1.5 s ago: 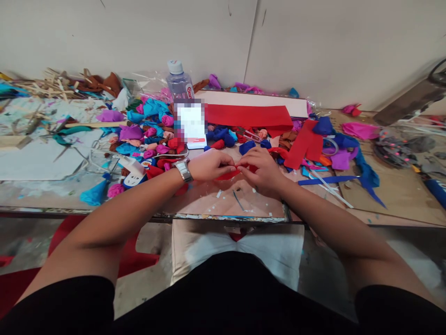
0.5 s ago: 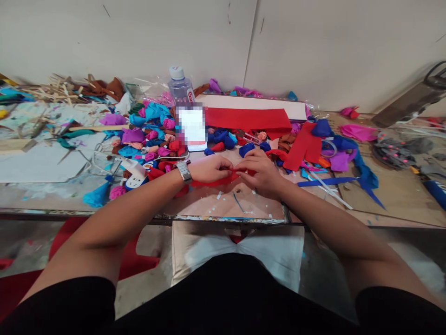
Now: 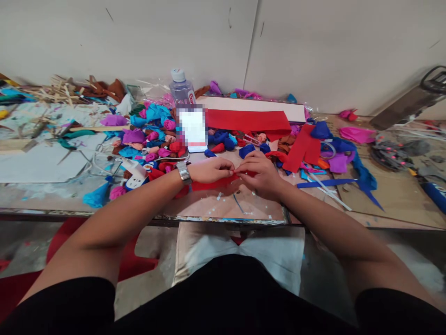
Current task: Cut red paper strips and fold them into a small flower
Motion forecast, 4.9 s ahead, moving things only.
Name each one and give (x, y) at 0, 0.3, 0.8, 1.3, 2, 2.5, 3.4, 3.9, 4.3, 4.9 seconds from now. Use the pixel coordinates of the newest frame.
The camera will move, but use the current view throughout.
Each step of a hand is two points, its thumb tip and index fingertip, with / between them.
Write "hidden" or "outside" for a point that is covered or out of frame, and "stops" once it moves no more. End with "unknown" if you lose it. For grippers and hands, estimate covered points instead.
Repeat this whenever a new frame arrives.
red crepe paper strip: (229, 180) (230, 177) (231, 175) stops

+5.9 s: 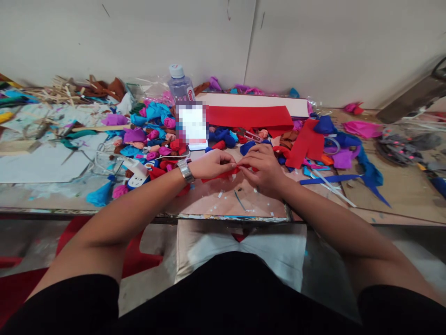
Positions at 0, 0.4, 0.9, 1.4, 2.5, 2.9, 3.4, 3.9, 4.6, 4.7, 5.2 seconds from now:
red crepe paper strip: (234, 170) (237, 169) (243, 164) (242, 167) (237, 167) (236, 170) (238, 170) (237, 171) (236, 170) (236, 170) (236, 160)
left hand: (238, 167)/(234, 173) (237, 166)/(233, 172) (239, 166)/(238, 167) (239, 166)/(238, 168) (238, 172)/(233, 175) (233, 174)/(229, 175) (237, 172)/(234, 175) (233, 173)/(233, 178) (235, 172)/(237, 178) (235, 172)/(237, 178) (227, 161)/(232, 163)
right hand: (240, 167)/(237, 168) (242, 166)/(239, 166) (243, 165)/(241, 166) (244, 164)/(243, 165) (242, 167)/(241, 169) (240, 169)/(240, 172) (240, 170)/(240, 173) (238, 171)/(238, 172) (240, 168)/(238, 168) (240, 168)/(238, 168) (245, 160)/(243, 160)

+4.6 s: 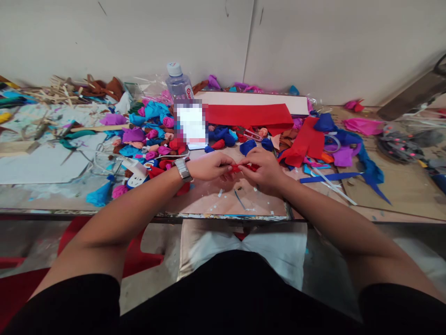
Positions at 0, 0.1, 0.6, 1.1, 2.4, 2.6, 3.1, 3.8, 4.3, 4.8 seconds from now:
red crepe paper strip: (236, 168) (236, 168) (236, 159) (237, 163) (239, 167) (239, 166) (240, 165) (238, 163) (236, 164) (242, 164)
left hand: (235, 171)/(237, 177) (234, 171)/(236, 177) (227, 160)/(232, 162) (232, 168)/(232, 169) (241, 171)/(237, 173) (239, 169)/(237, 172) (237, 166)/(236, 168) stops
right hand: (239, 167)/(237, 167) (240, 167)/(238, 167) (245, 159)/(243, 159) (244, 162)/(242, 162) (239, 167)/(236, 168) (240, 166)/(236, 166) (241, 164)/(240, 166) (240, 164)/(240, 166) stops

